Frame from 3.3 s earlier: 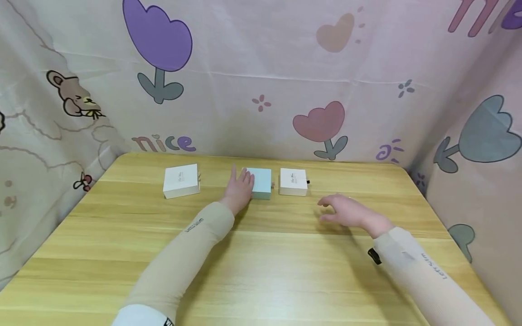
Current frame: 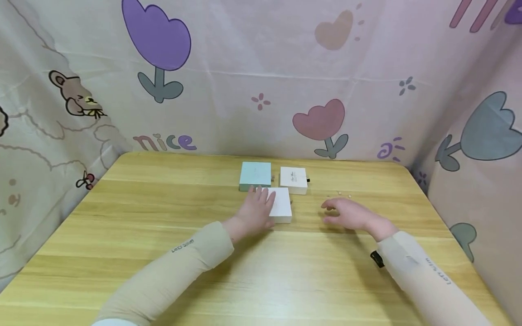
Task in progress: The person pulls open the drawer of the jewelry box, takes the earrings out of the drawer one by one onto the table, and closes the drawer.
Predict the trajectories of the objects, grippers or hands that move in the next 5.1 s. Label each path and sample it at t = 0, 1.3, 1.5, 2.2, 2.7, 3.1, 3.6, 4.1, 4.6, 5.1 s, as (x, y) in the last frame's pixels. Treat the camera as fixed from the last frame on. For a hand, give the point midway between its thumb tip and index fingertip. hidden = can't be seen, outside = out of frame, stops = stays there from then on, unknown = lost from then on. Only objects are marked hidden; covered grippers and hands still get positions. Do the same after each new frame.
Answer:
large white jewelry box: (276, 205) (288, 209) (289, 209) hidden hidden hidden hidden hidden hidden hidden
right hand: (318, 215) (301, 211) (303, 212) (308, 213) (313, 213) (317, 213) (320, 215) (322, 215) (322, 208) (305, 207)

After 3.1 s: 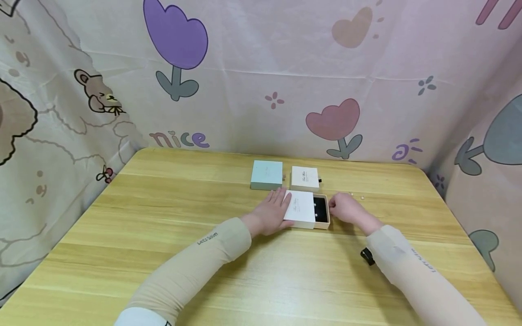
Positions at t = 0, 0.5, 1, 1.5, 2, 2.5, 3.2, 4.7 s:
pearl earring: hidden (319, 206) (319, 206) (319, 206) (319, 206) (318, 205) (345, 198) hidden
right hand: (329, 214) (332, 215) (334, 215) (334, 208) (317, 207) (319, 204) (349, 196) (327, 202)

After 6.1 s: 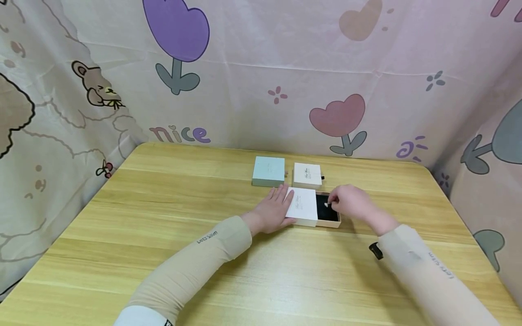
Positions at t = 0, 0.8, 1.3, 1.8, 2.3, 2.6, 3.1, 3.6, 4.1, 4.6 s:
pearl earring: (327, 205) (360, 200) (364, 204) (364, 206) (363, 207) hidden hidden hidden hidden hidden
right hand: (329, 206) (359, 201) (365, 207) (367, 211) (360, 202) (332, 200) (326, 209) (322, 208) (312, 207) unknown

